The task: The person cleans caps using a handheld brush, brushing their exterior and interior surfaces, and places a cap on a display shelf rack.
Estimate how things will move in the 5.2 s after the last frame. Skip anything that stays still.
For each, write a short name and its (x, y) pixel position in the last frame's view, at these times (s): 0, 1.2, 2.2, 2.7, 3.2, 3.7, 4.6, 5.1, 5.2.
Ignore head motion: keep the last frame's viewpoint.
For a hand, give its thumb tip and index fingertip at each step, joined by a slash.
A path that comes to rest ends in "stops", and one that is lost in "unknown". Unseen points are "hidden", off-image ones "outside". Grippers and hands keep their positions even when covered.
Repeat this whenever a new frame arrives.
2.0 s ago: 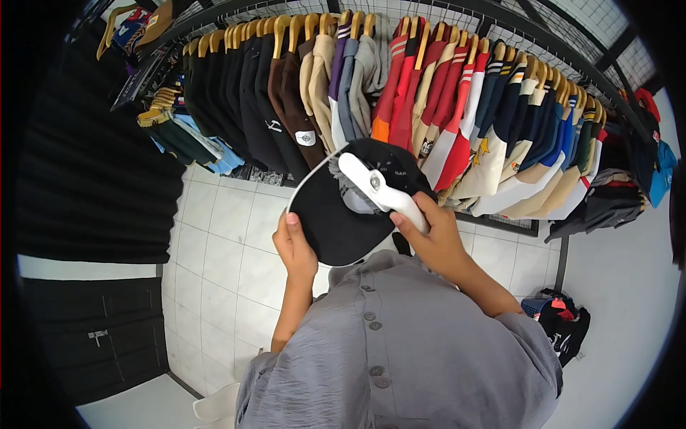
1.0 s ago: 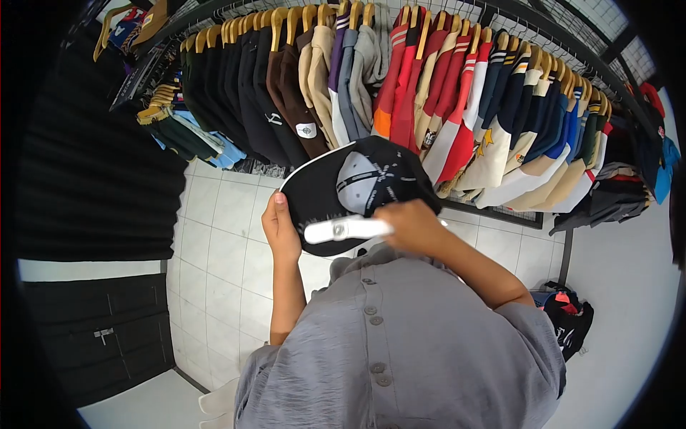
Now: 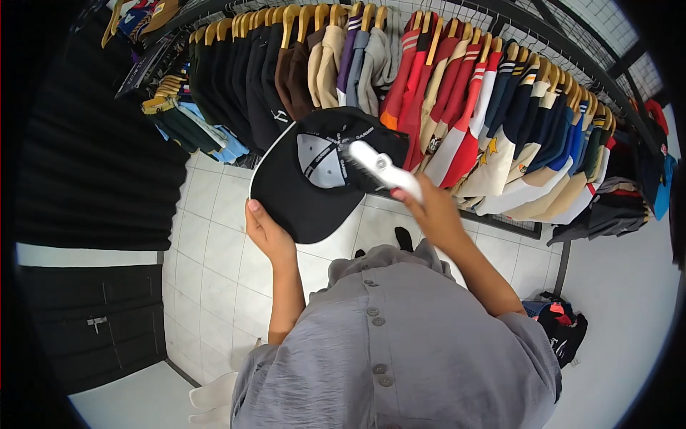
black Garmin cap: (325, 174) (321, 177) (348, 181) (354, 206) (370, 210) (324, 201) (379, 174) (367, 158) (362, 157)
white handheld brush: (386, 172) (367, 220) (351, 233) (420, 130) (402, 128) (394, 177) (561, 19) (535, 0) (536, 0)
left hand: (254, 202)/(273, 205) (262, 207)/(277, 202) (356, 220)/(366, 245) (350, 212)/(362, 238) (356, 204)/(370, 229) (356, 216)/(372, 241) (413, 189)/(427, 214) (417, 181)/(429, 188) (417, 178)/(429, 183)
right hand: (395, 195)/(414, 189) (388, 239)/(393, 230) (378, 242)/(401, 221) (430, 150)/(440, 146) (433, 162)/(448, 143) (437, 174)/(429, 164) (578, 51)/(583, 44) (553, 17)/(556, 10) (553, 14)/(557, 8)

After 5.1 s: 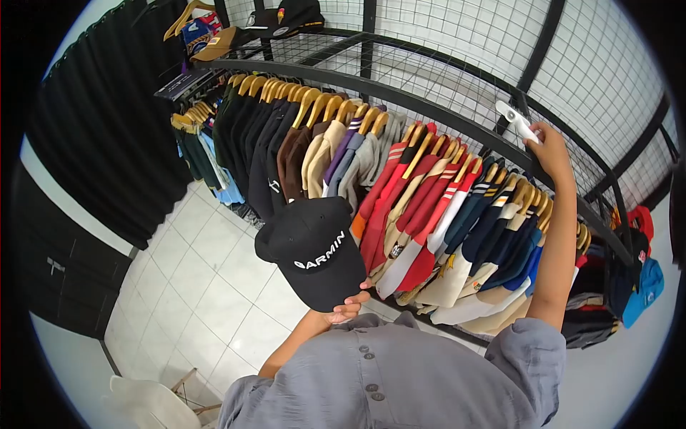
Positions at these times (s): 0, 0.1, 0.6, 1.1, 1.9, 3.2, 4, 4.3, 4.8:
black Garmin cap: (314, 250) (311, 248) (313, 217) (224, 214) (222, 146) (264, 29) (259, 40) (256, 39) (232, 38)
white handheld brush: (518, 121) (518, 121) (528, 134) stops
left hand: (351, 280)/(359, 288) (351, 277)/(360, 283) (338, 243)/(351, 248) (211, 184)/(212, 171) (212, 131)/(222, 123) (233, 11)/(244, 8) (224, 61)/(228, 47) (218, 59)/(224, 45) (214, 61)/(217, 47)
right hand: (527, 140)/(533, 131) (525, 138)/(533, 129) (345, 225)/(340, 215) (254, 218)/(250, 220) (246, 153)/(239, 148) (250, 29)/(256, 29) (270, 20)/(283, 23) stops

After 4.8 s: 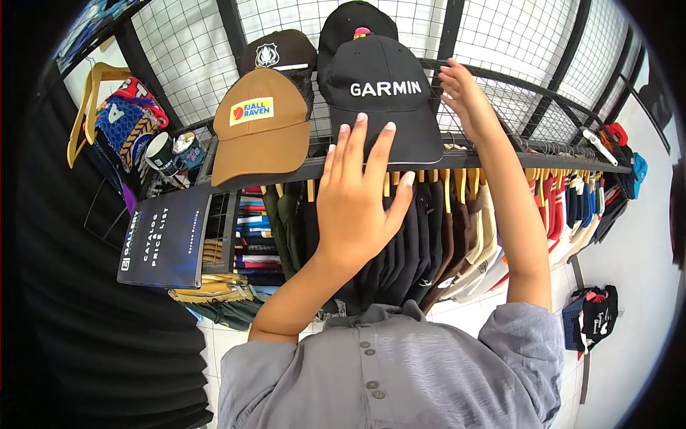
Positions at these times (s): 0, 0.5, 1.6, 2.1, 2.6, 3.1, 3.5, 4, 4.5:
left hand: (401, 174)/(388, 129) (386, 194)/(372, 147) (585, 336)/(594, 330) (610, 282)/(610, 275) (626, 248)/(624, 244) (626, 221)/(619, 213) (621, 216)/(614, 208) (631, 225)/(624, 215) (635, 234)/(628, 227)
right hand: (449, 68)/(445, 65) (444, 130)/(452, 96) (597, 373)/(601, 369) (608, 355)/(610, 356) (622, 314)/(623, 314) (642, 255)/(642, 253) (643, 210)/(645, 204) (636, 180)/(638, 173) (637, 172)/(638, 168)

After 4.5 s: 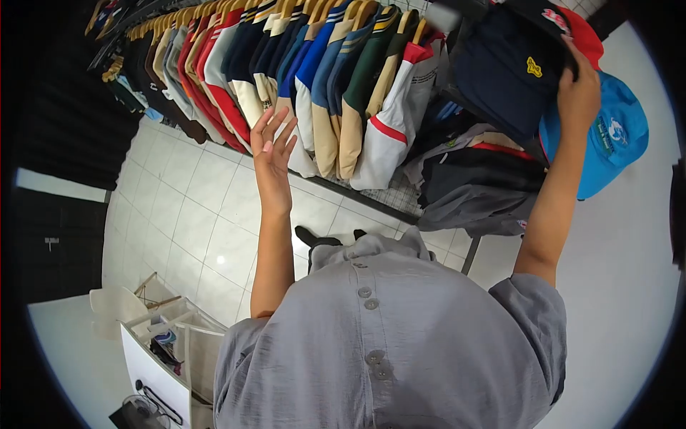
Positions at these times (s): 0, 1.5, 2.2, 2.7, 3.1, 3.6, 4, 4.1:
white handheld brush: outside outside outside outside (161, 68) (148, 84) (156, 89) (144, 111)
black 1849 cap: (541, 21) (146, 232) (121, 171) (150, 125) (164, 99) (157, 83) (170, 85) (176, 86)
left hand: (268, 138)/(272, 108) (131, 240)/(133, 222) (118, 161)/(112, 156) (142, 110)/(143, 99) (155, 78)/(159, 69) (145, 62)/(148, 60) (155, 70)/(162, 57) (158, 71)/(168, 59)
right hand: (564, 63)/(560, 37) (165, 221)/(144, 222) outside outside (153, 73)/(160, 63) (140, 86)/(147, 83) (146, 93)/(155, 94) (144, 96)/(153, 98)

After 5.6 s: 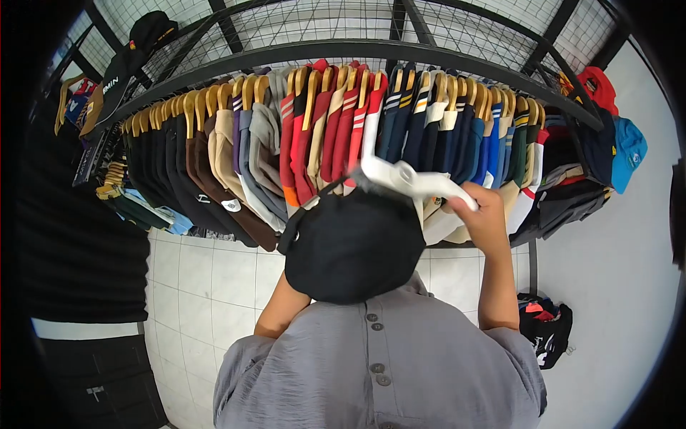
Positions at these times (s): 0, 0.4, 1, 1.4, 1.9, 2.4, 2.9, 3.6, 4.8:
white handheld brush: (413, 182) (422, 174) (370, 195) (363, 204) (338, 266) (319, 228) (343, 226) (337, 262) (344, 250)
black 1849 cap: hidden hidden hidden (297, 220) (308, 221) (313, 236) (308, 234) hidden hidden
right hand: (450, 194)/(459, 202) (451, 194)/(462, 200) (417, 215)/(414, 232) (393, 245)/(405, 234) (373, 276)/(390, 257) (352, 262)/(373, 247) (368, 272)/(387, 254) (376, 275)/(375, 265) (381, 260)/(379, 251)

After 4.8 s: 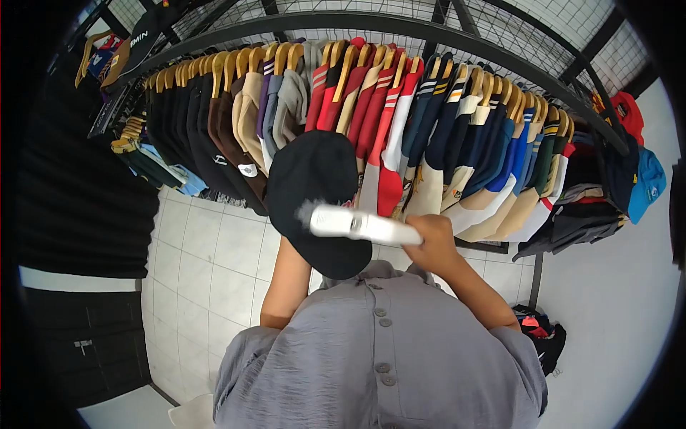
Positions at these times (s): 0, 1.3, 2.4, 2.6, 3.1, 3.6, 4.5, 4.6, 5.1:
white handheld brush: (362, 225) (345, 260) (435, 174) (423, 165) (387, 181) (354, 269) (468, 146) (421, 170) (445, 153)
black 1849 cap: hidden (313, 190) (376, 152) (358, 147) (350, 171) (355, 173) (336, 178) (332, 179) (323, 179)
right hand: (397, 242)/(397, 231) (386, 245)/(383, 235) (405, 201)/(392, 207) (413, 206)/(398, 204) (391, 239)/(404, 224) (390, 273)/(407, 257) (466, 192)/(467, 198) (452, 202)/(456, 203) (460, 198)/(449, 209)

